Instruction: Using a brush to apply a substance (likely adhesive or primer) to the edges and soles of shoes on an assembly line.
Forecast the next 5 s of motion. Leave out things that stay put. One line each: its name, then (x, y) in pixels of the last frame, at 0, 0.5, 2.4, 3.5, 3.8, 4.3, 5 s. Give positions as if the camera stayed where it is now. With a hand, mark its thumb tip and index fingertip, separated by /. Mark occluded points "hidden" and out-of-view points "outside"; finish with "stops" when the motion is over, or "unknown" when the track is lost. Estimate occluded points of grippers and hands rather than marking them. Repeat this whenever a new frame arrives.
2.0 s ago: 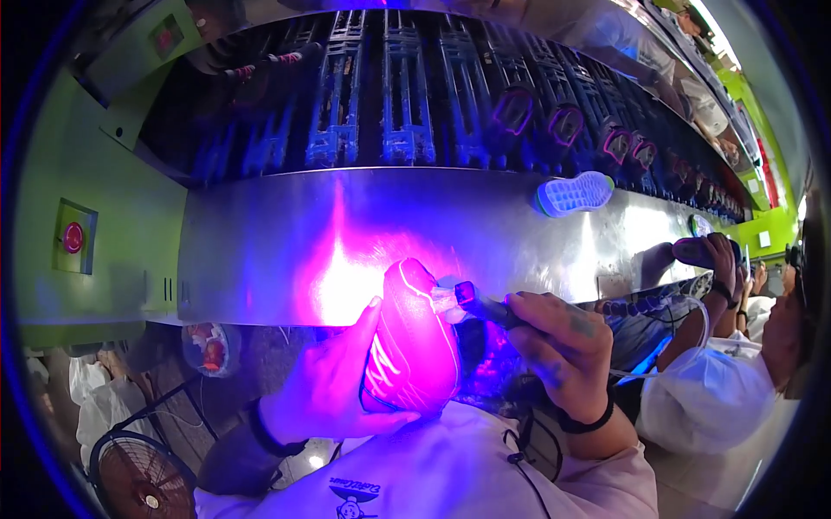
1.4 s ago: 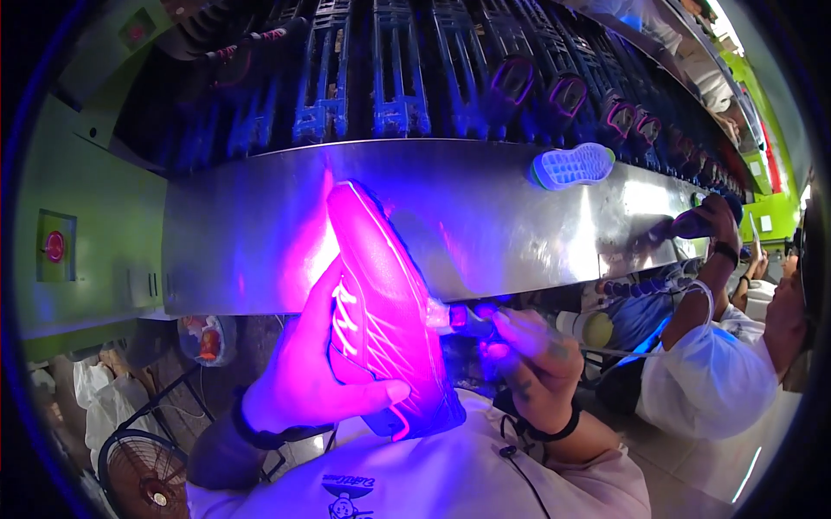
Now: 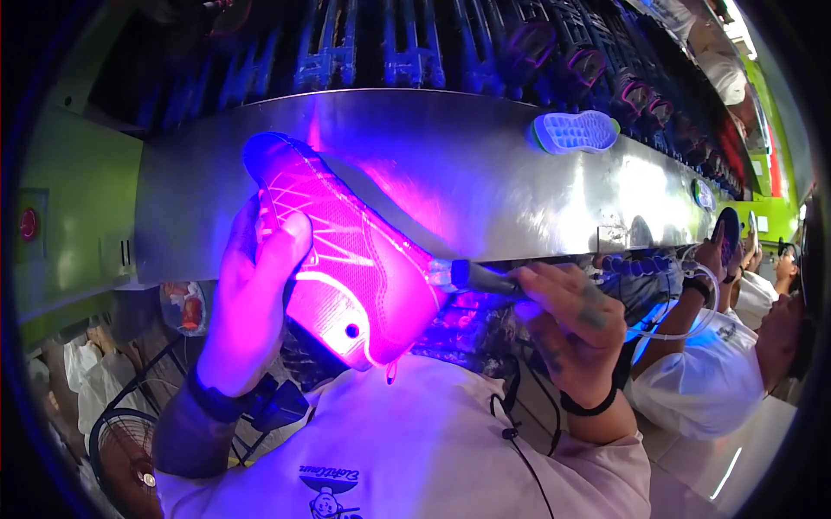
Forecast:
black-handled adhesive brush: (480, 278) (461, 251) (434, 224) (466, 170) (462, 169) (459, 176) (459, 177)
black shoe with pink trim: (348, 257) (319, 244) (345, 319) (328, 47) outside (417, 19) (417, 19)
black shoe with pink trim: (231, 13) (231, 13) (231, 13) (231, 13) (231, 13) (288, 13) (333, 20)
black shoe with pink trim: (191, 14) (191, 14) (191, 14) (191, 14) (191, 14) (217, 8) (254, 4)
left hand: (298, 222)/(297, 181) (272, 221)/(260, 169) (318, 311)/(361, 275) (338, 132)/(305, 56) (421, 38)/(404, 1) (309, 14)/outside (267, 58)/(270, 10)
right hand: (530, 320)/(519, 273) (520, 283)/(509, 238) (462, 263)/(462, 223) (468, 201)/(466, 178) (471, 196)/(474, 172) (471, 207)/(472, 180) (470, 203)/(472, 182)

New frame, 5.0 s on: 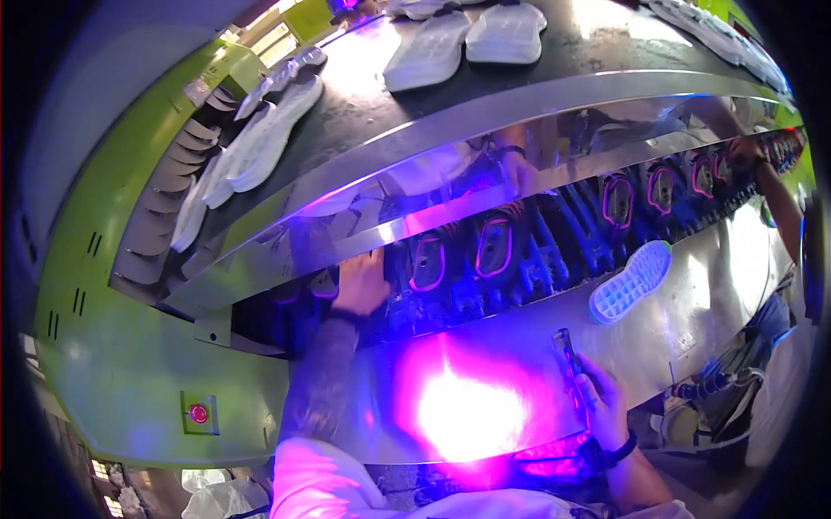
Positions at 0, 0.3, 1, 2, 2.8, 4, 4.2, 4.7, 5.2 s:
black-handled adhesive brush: (567, 359) (556, 369) (492, 413) (476, 441) (502, 497) (456, 449) (435, 460) (456, 479) (472, 492)
black shoe with pink trim: (367, 259) (373, 409) (446, 471) (436, 473) (418, 495) (376, 446) (400, 491) (386, 497) (382, 497)
left hand: (390, 281)/(376, 239) (412, 418)/(341, 362) outside outside (487, 503)/(446, 483) (398, 483)/(373, 412) outside/(406, 460) outside/(386, 461) outside/(386, 444)
right hand: (579, 379)/(579, 358) (564, 384)/(562, 361) (504, 427)/(503, 406) (494, 458)/(489, 438) (527, 515)/(520, 493) (468, 471)/(465, 448) (464, 486)/(451, 464) (482, 498)/(470, 478) (486, 511)/(481, 494)

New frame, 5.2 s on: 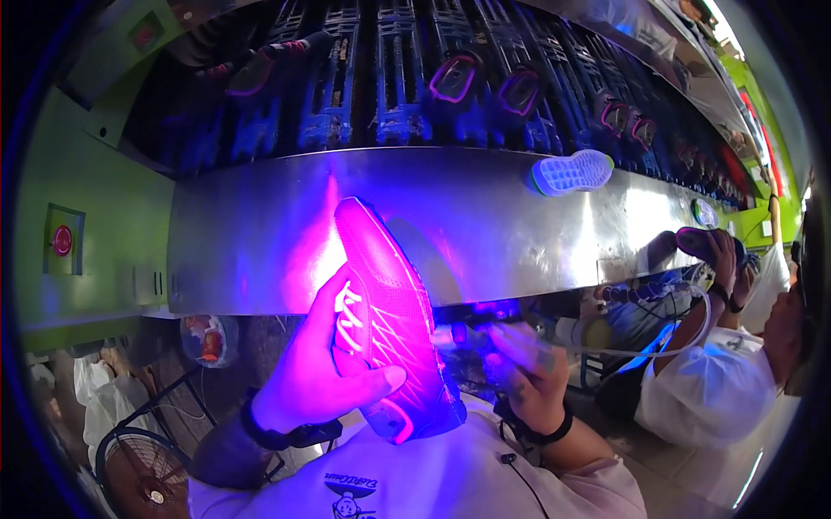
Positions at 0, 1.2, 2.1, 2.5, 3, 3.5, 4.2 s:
black-handled adhesive brush: (470, 336) (439, 338) (428, 318) (434, 306) (432, 303) (419, 322) (412, 285)
black shoe with pink trim: (393, 324) (338, 301) (328, 285) (332, 295) (345, 319) (346, 348) (340, 342)
left hand: (401, 382)/(351, 267) (324, 309)/(303, 247) (301, 274)/(285, 231) (287, 260)/(311, 243) (287, 276)/(330, 271) (292, 326)/(349, 321) (304, 325)/(361, 329)
right hand: (487, 363)/(486, 335) (469, 364)/(460, 331) (465, 353)/(457, 311) (482, 336)/(463, 294) (498, 298)/(465, 272) (484, 310)/(446, 283) (447, 303)/(439, 274)

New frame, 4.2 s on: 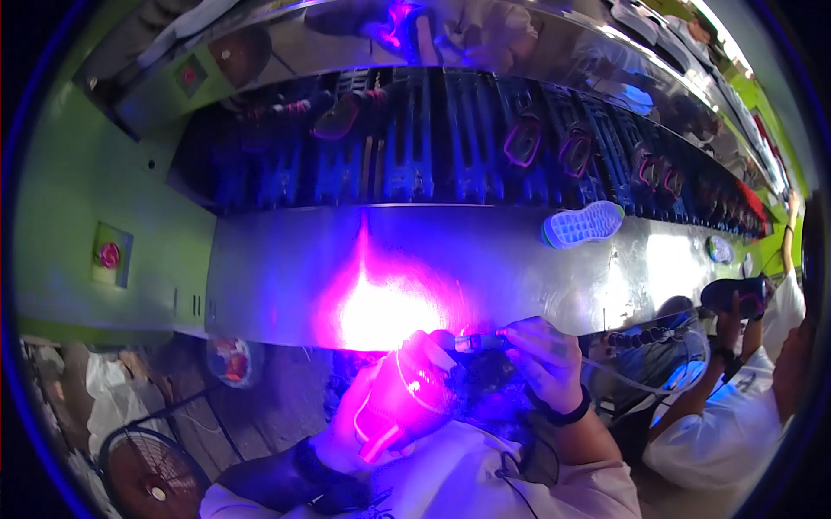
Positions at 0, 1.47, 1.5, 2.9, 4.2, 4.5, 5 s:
black-handled adhesive brush: (480, 343) (522, 276) (521, 274) (527, 266) (403, 321) (407, 341) (409, 390)
black shoe with pink trim: (409, 389) (470, 150) stops
black shoe with pink trim: (275, 125) (326, 109) (316, 109) (446, 469) (360, 380) stops
left hand: (381, 376)/(427, 377) (341, 118)/(327, 95) (328, 127)/(307, 93) (473, 410)/(480, 373) (387, 465)/(397, 468) (377, 461)/(397, 474) (387, 470)/(397, 473)
right hand: (508, 358)/(507, 336) (534, 299)/(535, 279) (535, 300)/(537, 281) (534, 288)/(528, 268) (421, 333)/(415, 315) (426, 360)/(420, 340) (426, 406)/(418, 384)

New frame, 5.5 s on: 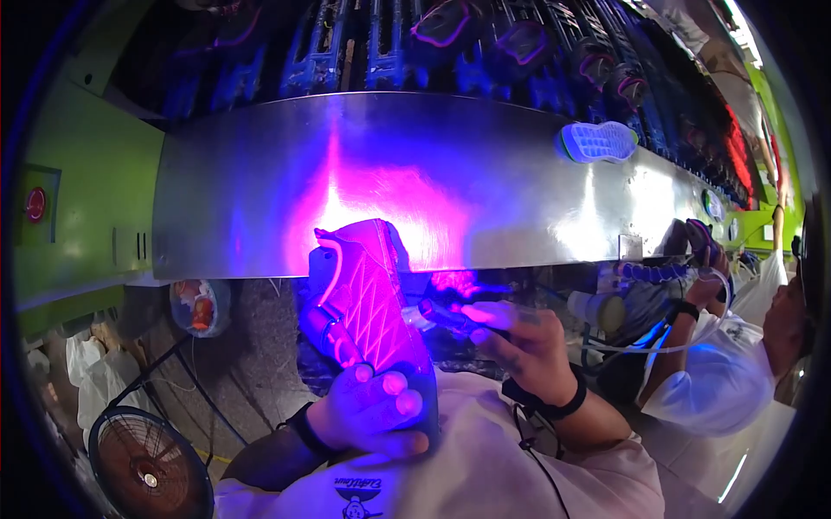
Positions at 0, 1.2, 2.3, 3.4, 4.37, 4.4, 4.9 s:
black-handled adhesive brush: (449, 319) (546, 276) (447, 244) (435, 324) (405, 315) (403, 313) (400, 298)
black shoe with pink trim: (370, 318) (408, 238) (372, 319) (329, 303) (270, 270) (267, 270) (261, 286)
left hand: (427, 437)/(441, 423) (461, 272)/(417, 152) (376, 402)/(339, 274) (340, 367)/(287, 244) (259, 278)/(242, 209) (255, 272)/(241, 208) (221, 242)/(264, 228)
right hand: (475, 340)/(466, 308) (574, 306)/(589, 260) (493, 298)/(490, 239) (457, 358)/(454, 324) (445, 351)/(432, 308) (447, 351)/(435, 307) (473, 321)/(431, 283)

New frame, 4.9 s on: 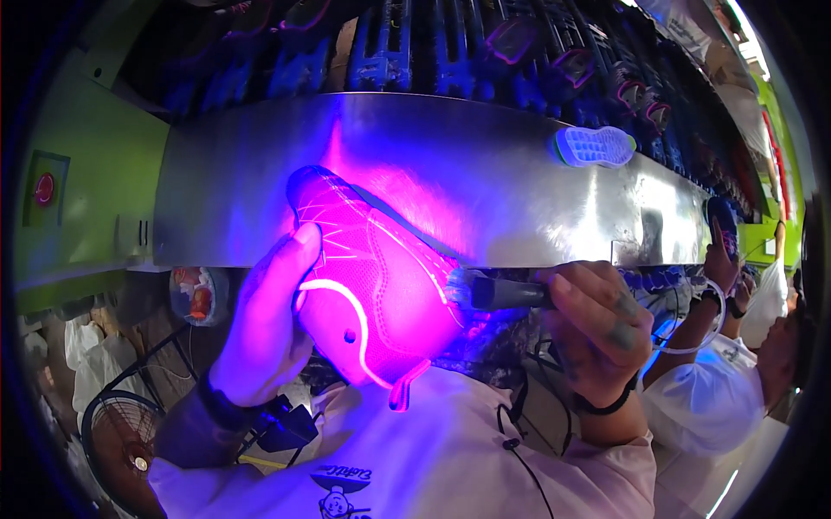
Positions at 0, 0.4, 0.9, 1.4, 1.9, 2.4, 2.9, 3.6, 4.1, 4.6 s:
black-handled adhesive brush: (500, 292) (503, 315) (477, 310) (459, 259) (486, 178) (485, 178) (491, 187) (398, 198) (410, 240) (400, 239)
black shoe with pink trim: (374, 279) (381, 326) (371, 329) (359, 314) (423, 25) (453, 28) stops
black shoe with pink trim: (306, 13) (306, 13) (306, 13) (306, 13) (306, 13) outside (378, 28) stops
black shoe with pink trim: (249, 18) (249, 18) (249, 18) (249, 18) (249, 18) (249, 18) (260, 88) (309, 244) (324, 299) (333, 305)
left hand: (306, 231)/(345, 218) (306, 280)/(387, 282) (327, 320)/(399, 338) (317, 273)/(389, 272) (439, 38)/outside (362, 14)/outside (380, 19)/(364, 10) (335, 290)/(294, 214) (363, 401)/(367, 405) (350, 425)/(389, 438)
right hand: (550, 312)/(546, 279) (562, 304)/(558, 281) (528, 320)/(521, 290) (482, 275)/(480, 243) (498, 195)/(490, 177) (499, 200)/(492, 180) (504, 206)/(499, 187) (409, 226)/(409, 194) (427, 261)/(428, 231) (427, 263)/(419, 236)

